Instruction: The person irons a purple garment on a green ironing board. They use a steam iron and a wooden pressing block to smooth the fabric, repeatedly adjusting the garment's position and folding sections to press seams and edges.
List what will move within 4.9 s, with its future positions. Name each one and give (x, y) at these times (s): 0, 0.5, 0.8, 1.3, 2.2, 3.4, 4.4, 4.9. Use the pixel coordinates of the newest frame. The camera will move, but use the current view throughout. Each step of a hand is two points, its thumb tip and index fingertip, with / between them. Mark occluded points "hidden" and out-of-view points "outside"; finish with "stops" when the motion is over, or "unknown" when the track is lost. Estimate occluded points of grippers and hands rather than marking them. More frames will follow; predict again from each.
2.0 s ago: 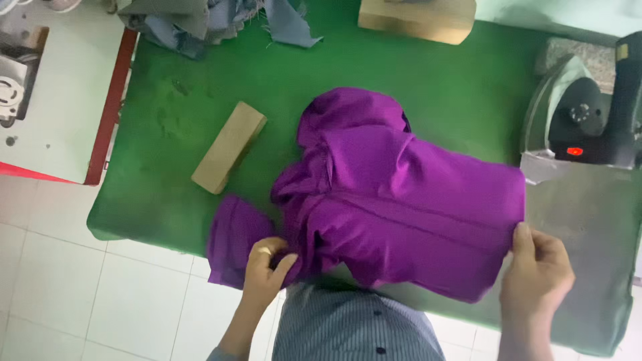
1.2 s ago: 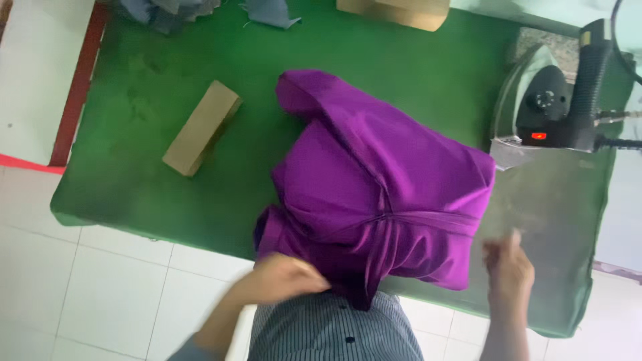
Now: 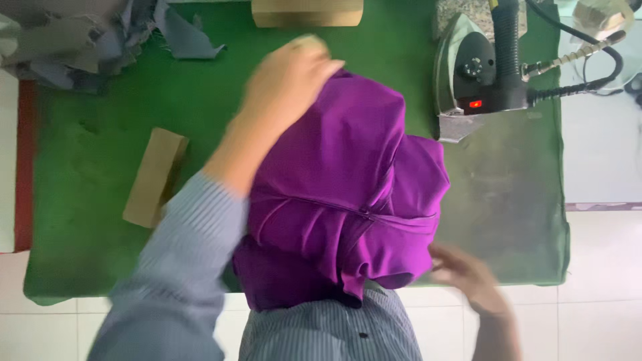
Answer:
purple garment: (341, 191) (337, 196) (331, 189) (329, 184) (324, 190) (341, 181) (337, 172) (335, 168)
left hand: (339, 61)/(318, 80) (238, 180)/(246, 183) (231, 163)/(238, 173) (337, 202)/(328, 207) (318, 231)/(317, 216) (377, 237)/(377, 207) (394, 242)/(380, 207) (387, 242)/(379, 204)
right hand: (434, 275)/(430, 247) (448, 152)/(442, 169) (422, 166)/(417, 187) (385, 217)/(387, 207) (347, 227)/(342, 210) (454, 175)/(439, 185) (334, 67)/(359, 75) (422, 84)/(429, 124)

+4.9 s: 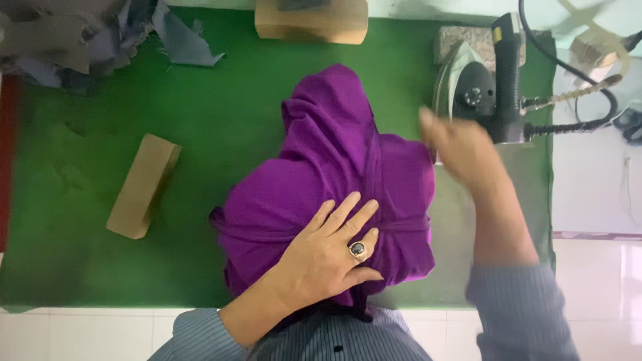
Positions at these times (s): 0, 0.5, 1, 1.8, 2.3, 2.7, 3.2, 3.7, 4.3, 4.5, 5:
purple garment: (331, 191) (333, 195) (329, 197) (331, 203) (332, 198) (332, 198) (332, 198) (332, 198) (331, 197) (331, 196) (297, 203)
steam iron: (480, 95) (480, 95) (480, 95) (480, 95) (480, 95) (478, 95) (518, 183) (417, 234) (346, 236) (327, 236) (320, 235)
left hand: (382, 276)/(375, 236) (386, 285)/(377, 231) (384, 265)/(377, 230) (370, 298)/(382, 225) (377, 298)/(381, 240) (377, 294)/(374, 232) (375, 276)/(349, 232) (339, 282)/(301, 242) (215, 244)/(226, 233) (217, 247)/(223, 232) (147, 254)/(142, 276)
right hand: (424, 115)/(428, 153) (418, 149)/(421, 178) (446, 252)/(415, 265) (365, 271)/(372, 264) (382, 270)/(392, 253) (483, 69)/(507, 85) (550, 154)/(570, 206) (399, 281)/(453, 260) (302, 288)/(345, 267) (278, 291)/(322, 270) (274, 296)/(317, 266)

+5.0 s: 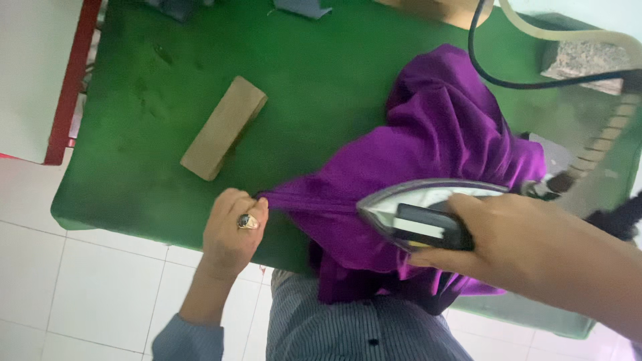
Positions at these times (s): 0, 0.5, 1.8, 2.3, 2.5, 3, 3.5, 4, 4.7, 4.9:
purple garment: (416, 178) (425, 179) (425, 179) (425, 179) (425, 179) (431, 180) (421, 180) (414, 182) (429, 184) (429, 184)
steam iron: (441, 216) (496, 222) (488, 217) (438, 210) (418, 213) (515, 208) (561, 230) (602, 249) (640, 278) (635, 271)
left hand: (263, 195)/(255, 216) (303, 152)/(308, 148) (397, 239)/(374, 148) (330, 209)/(331, 128) (257, 152)/(292, 151) (325, 149)/(309, 186) (319, 148)/(312, 184) (316, 149)/(310, 178) (458, 180)/(479, 144) (459, 230)/(478, 186)
right hand: (413, 266)/(457, 245) (457, 268)/(496, 253) (458, 266)/(515, 257) (395, 246)/(453, 248) (367, 245)/(427, 238) (467, 257)/(519, 252) (549, 269)/(582, 264) (596, 262)/(612, 266) (617, 277)/outside (629, 313)/outside

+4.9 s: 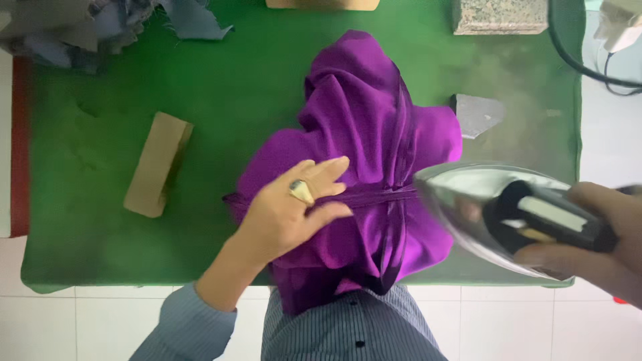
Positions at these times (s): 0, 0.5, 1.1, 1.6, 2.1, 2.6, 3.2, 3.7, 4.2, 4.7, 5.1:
purple garment: (351, 175) (351, 175) (351, 175) (351, 175) (351, 175) (351, 175) (351, 175) (351, 175) (351, 175) (353, 177) (365, 182)
steam iron: (507, 216) (389, 203) (326, 207) (417, 219) (499, 220) (563, 148) (526, 49) (503, 48) (505, 59) stops
rectangular wooden pressing block: (159, 164) (159, 164) (163, 158) (291, 161) (314, 207) (420, 194) (441, 196) (440, 189) (283, 204) (150, 198) (152, 198)
left hand: (348, 214)/(342, 168) (344, 249)/(325, 144) (181, 163)/(145, 137) (285, 231)/(260, 151) (351, 234)/(367, 198) (475, 221)/(501, 182) (497, 206)/(520, 174) (475, 214)/(505, 176) (309, 217)/(293, 180) (177, 205)/(170, 191) (289, 247)/(283, 217)
right hand: (528, 258)/(561, 249) (359, 236)/(418, 236) (281, 235)/(339, 227) (366, 212)/(425, 218) (494, 197)/(521, 214) (573, 96)/(575, 139) outside/(539, 23) (474, 60)/(513, 20) (474, 58)/(502, 57) (457, 167)/(460, 181) (406, 142)/(411, 147)

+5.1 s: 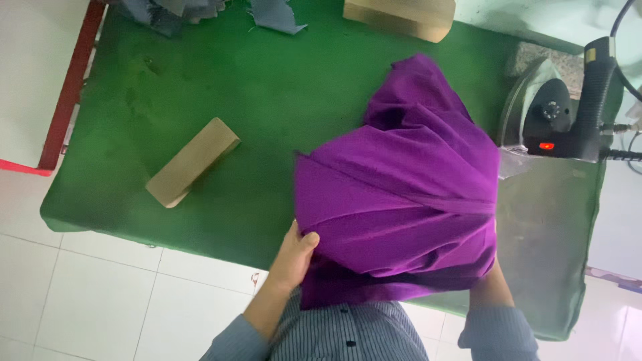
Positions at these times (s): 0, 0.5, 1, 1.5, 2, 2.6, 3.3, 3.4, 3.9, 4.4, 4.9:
purple garment: (401, 191) (403, 195) (398, 190) (402, 185) (391, 186) (400, 187) (401, 177) stops
steam iron: (554, 110) (554, 110) (554, 110) (554, 110) (554, 110) (554, 110) (554, 110) (554, 110) (565, 117) (554, 265) (497, 229)
left hand: (328, 232)/(322, 204) (331, 284)/(316, 289) (303, 92)/(310, 113) (312, 170)/(294, 178) (284, 221)/(287, 235) (315, 203)/(304, 222) (453, 240)/(460, 201) (460, 245)/(467, 204) (490, 254)/(479, 216) (471, 253)/(463, 217) (417, 249)/(394, 201)
right hand: (446, 163)/(447, 170) (527, 256)/(524, 274) (503, 172)/(497, 179) (526, 187)/(513, 199) (524, 222)/(544, 197) (527, 270)/(521, 282) (461, 244)/(501, 203) (528, 229)/(517, 197) (595, 64)/(589, 87) (579, 291)/(609, 286) (498, 271)/(533, 242)

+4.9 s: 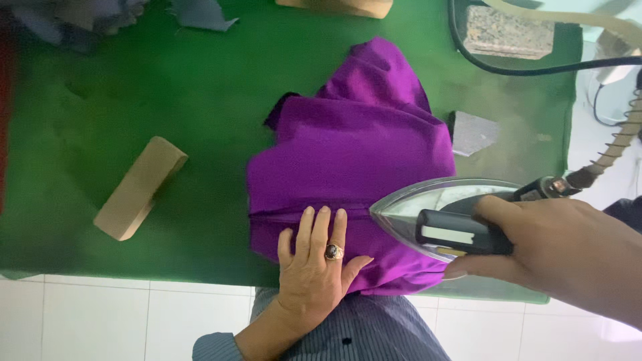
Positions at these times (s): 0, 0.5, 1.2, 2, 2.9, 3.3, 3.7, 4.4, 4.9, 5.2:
steam iron: (456, 221) (384, 211) (457, 229) (493, 235) (533, 244) (500, 227) (441, 214) (354, 218) (420, 224) (504, 251)
rectangular wooden pressing block: (140, 189) (140, 189) (140, 189) (140, 189) (140, 189) (140, 189) (140, 189) (140, 189) (222, 152) (300, 211)
left hand: (372, 257)/(340, 212) (312, 250)/(276, 215) (399, 251)/(377, 157) (424, 256)/(448, 158) (431, 251)/(423, 229) (406, 248)/(414, 208) (351, 241)/(335, 195) (237, 216)/(200, 152) (226, 197)/(209, 143) (339, 243)/(360, 206)
right hand: (452, 273)/(486, 236) (366, 266)/(415, 227) (456, 256)/(478, 223) (502, 276)/(533, 256) (560, 266)/(590, 270) (519, 267)/(530, 242) (422, 264)/(460, 227) (307, 263)/(365, 234) (383, 253)/(428, 234) (506, 264)/(549, 257)

